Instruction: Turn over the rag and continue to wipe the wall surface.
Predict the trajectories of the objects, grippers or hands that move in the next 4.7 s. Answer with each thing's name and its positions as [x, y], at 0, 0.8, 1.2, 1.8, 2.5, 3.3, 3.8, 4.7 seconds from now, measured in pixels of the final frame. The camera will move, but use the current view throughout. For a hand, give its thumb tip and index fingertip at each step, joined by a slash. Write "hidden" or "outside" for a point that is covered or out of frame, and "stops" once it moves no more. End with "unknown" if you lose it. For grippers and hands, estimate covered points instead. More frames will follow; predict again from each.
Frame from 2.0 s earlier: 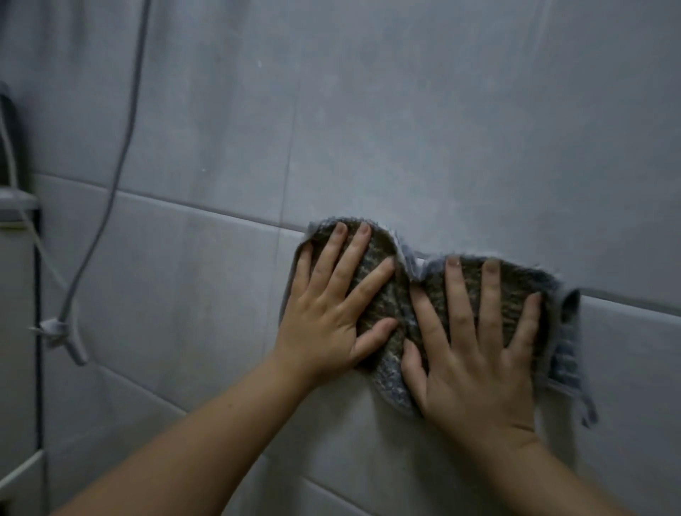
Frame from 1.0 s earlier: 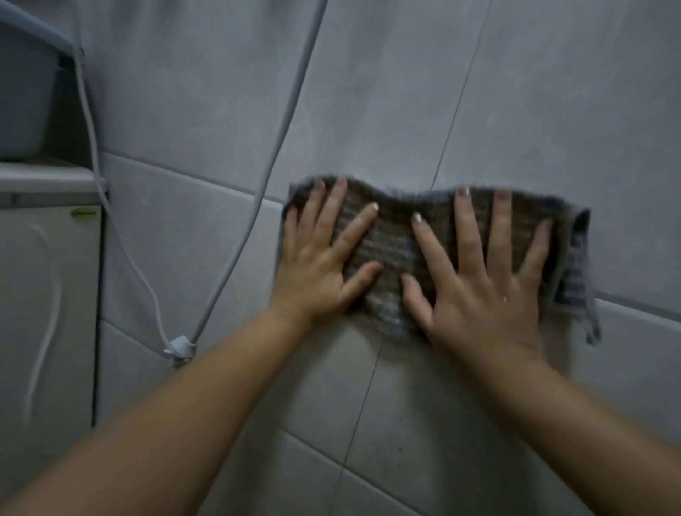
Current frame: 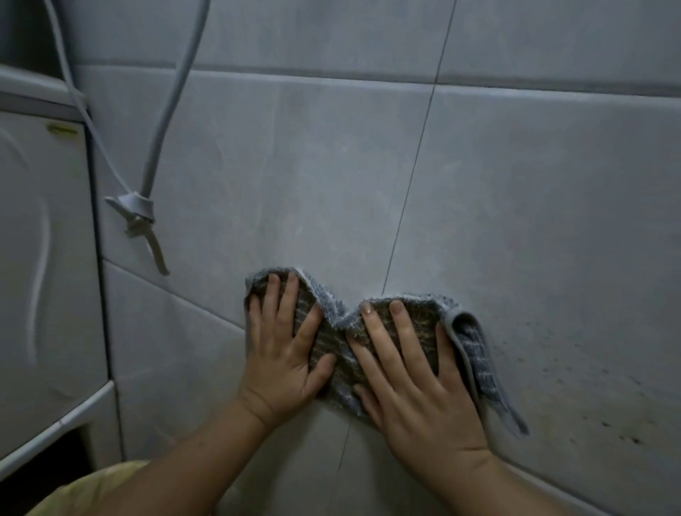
gray striped rag: [354, 349] [423, 380] [661, 366] outside outside outside outside hidden
left hand: [334, 342]/[321, 293] [399, 364]/[384, 318] [617, 352]/[599, 277] outside outside outside outside unknown
right hand: [365, 374]/[365, 325] [433, 405]/[429, 355] [662, 387]/outside outside outside outside unknown

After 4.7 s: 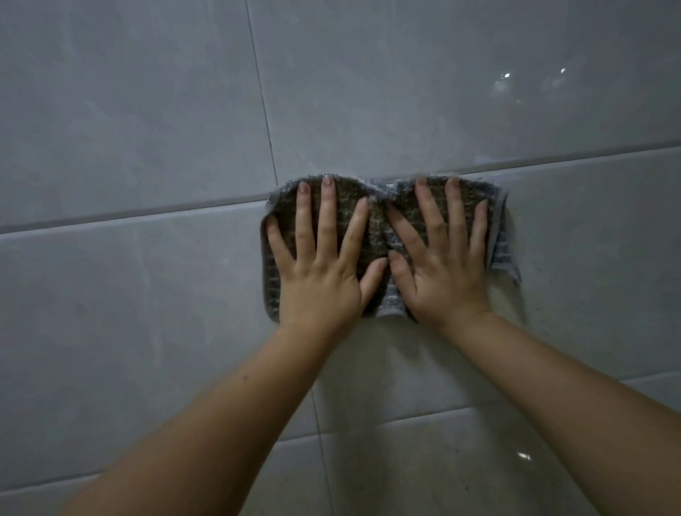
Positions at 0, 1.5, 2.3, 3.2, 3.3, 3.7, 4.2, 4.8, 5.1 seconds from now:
gray striped rag: [383, 247] [476, 300] [546, 304] [634, 293] [626, 299] [542, 322] [403, 368] [408, 411] [484, 394]
left hand: [376, 257]/[354, 201] [465, 309]/[448, 256] [535, 312]/[526, 259] [626, 305]/[627, 252] [620, 307]/[623, 255] [530, 332]/[525, 279] [385, 382]/[369, 333] [405, 420]/[382, 373] [477, 406]/[463, 355]
right hand: [390, 247]/[392, 202] [482, 289]/[493, 245] [550, 297]/[566, 250] [641, 285]/[670, 244] [633, 288]/[667, 247] [549, 310]/[576, 271] [403, 359]/[425, 317] [417, 407]/[418, 367] [488, 390]/[492, 350]

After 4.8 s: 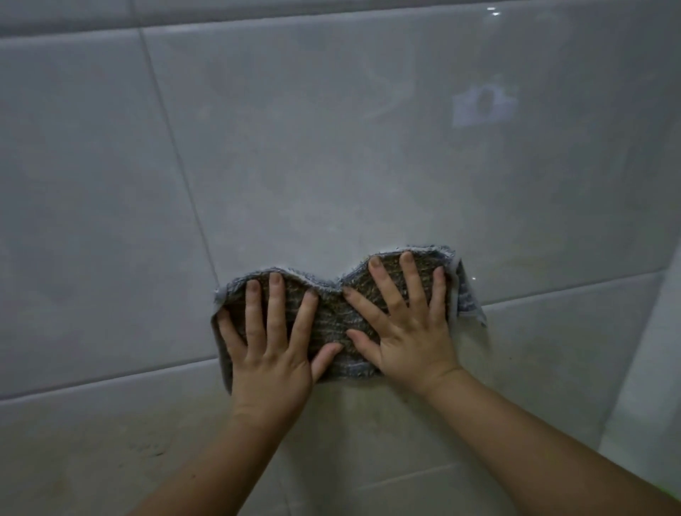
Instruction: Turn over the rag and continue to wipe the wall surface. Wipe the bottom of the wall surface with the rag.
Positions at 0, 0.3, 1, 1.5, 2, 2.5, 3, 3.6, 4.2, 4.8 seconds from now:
gray striped rag: [340, 325] [425, 305] [584, 268] [489, 331] outside outside outside outside outside outside
left hand: [338, 336]/[310, 284] [417, 318]/[402, 262] [573, 281]/[581, 226] [483, 351]/[483, 300] outside/[401, 406] outside outside outside outside outside
right hand: [352, 322]/[352, 277] [430, 302]/[437, 258] [594, 261]/[628, 222] [522, 319]/[520, 277] [452, 448]/[441, 383] outside/[402, 491] outside outside outside outside/[441, 444]

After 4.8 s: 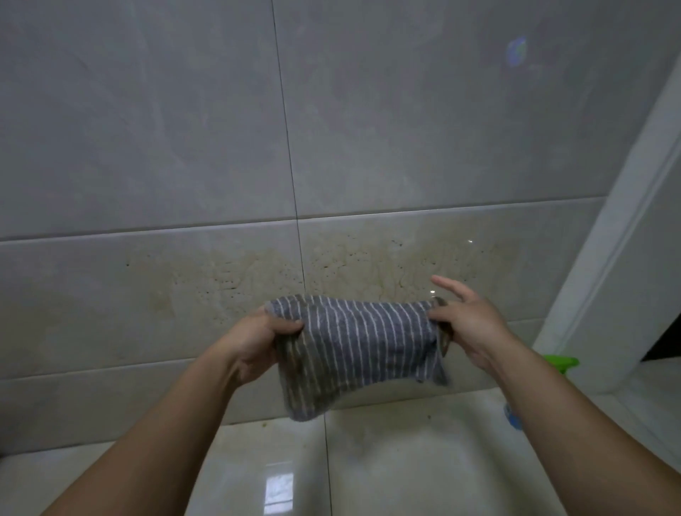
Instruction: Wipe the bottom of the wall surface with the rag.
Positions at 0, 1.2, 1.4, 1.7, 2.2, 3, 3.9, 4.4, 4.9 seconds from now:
gray striped rag: [356, 346] [347, 356] [351, 334] [444, 301] [456, 234] [506, 253] [517, 280] [488, 285] [457, 270]
left hand: [302, 327]/[305, 315] [357, 310]/[356, 324] [356, 315]/[352, 313] [435, 309]/[440, 301] [411, 251]/[415, 224] [413, 259]/[419, 225] [404, 276]/[417, 244] [358, 277]/[368, 244] [335, 280]/[342, 243]
right hand: [429, 313]/[427, 281] [345, 329]/[336, 340] [377, 332]/[365, 331] [450, 298]/[418, 283] [453, 221]/[466, 219] [499, 226]/[531, 225] [517, 261]/[537, 272] [475, 269]/[499, 276] [443, 257]/[469, 256]

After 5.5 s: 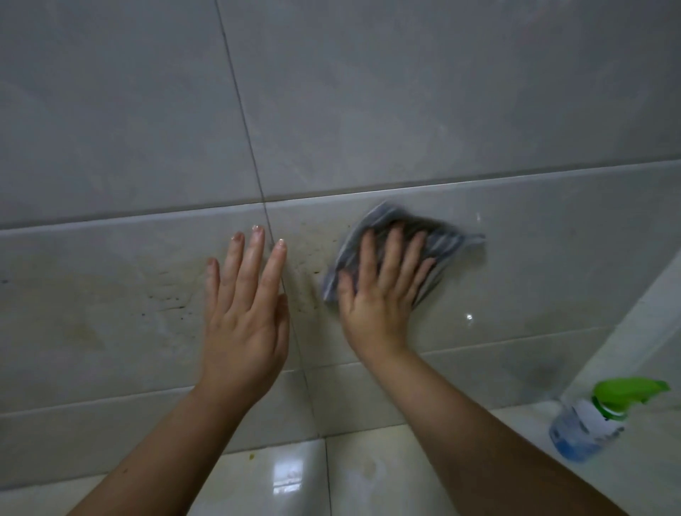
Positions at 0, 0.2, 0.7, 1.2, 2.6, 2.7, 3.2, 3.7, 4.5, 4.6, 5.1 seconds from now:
gray striped rag: [396, 255] [391, 235] [363, 278] [424, 289] [361, 335] [406, 331] [431, 307] [461, 313] [607, 283] [589, 305] [502, 326]
left hand: [277, 296]/[273, 241] [259, 296]/[251, 241] [247, 301]/[239, 246] [267, 312]/[261, 259] [292, 341]/[278, 297] [294, 343]/[279, 297] [326, 342]/[320, 295] [339, 339]/[336, 292] [399, 331]/[399, 285] [400, 331]/[400, 286] [313, 349]/[312, 302]
right hand: [341, 266]/[367, 228] [330, 257]/[355, 209] [319, 286]/[329, 243] [386, 298]/[403, 266] [339, 354]/[326, 326] [382, 348]/[381, 315] [385, 319]/[405, 288] [428, 310]/[464, 289] [610, 261]/[642, 269] [610, 281]/[631, 293] [527, 308]/[526, 334]

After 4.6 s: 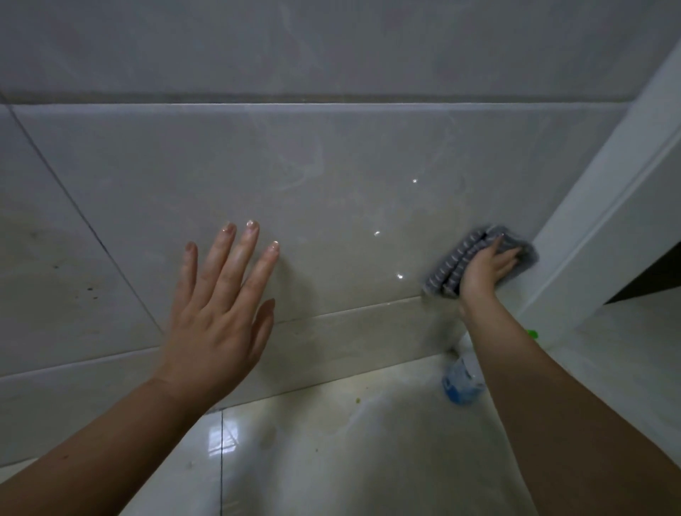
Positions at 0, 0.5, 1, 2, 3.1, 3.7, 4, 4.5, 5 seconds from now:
gray striped rag: [481, 262] [401, 285] [275, 304] [106, 224] outside outside outside outside outside
left hand: [269, 295]/[264, 240] [155, 321]/[141, 261] outside outside outside outside outside outside outside
right hand: [500, 237]/[517, 249] [423, 265]/[424, 291] [299, 279]/[289, 288] [22, 191]/[128, 171] outside outside outside outside outside

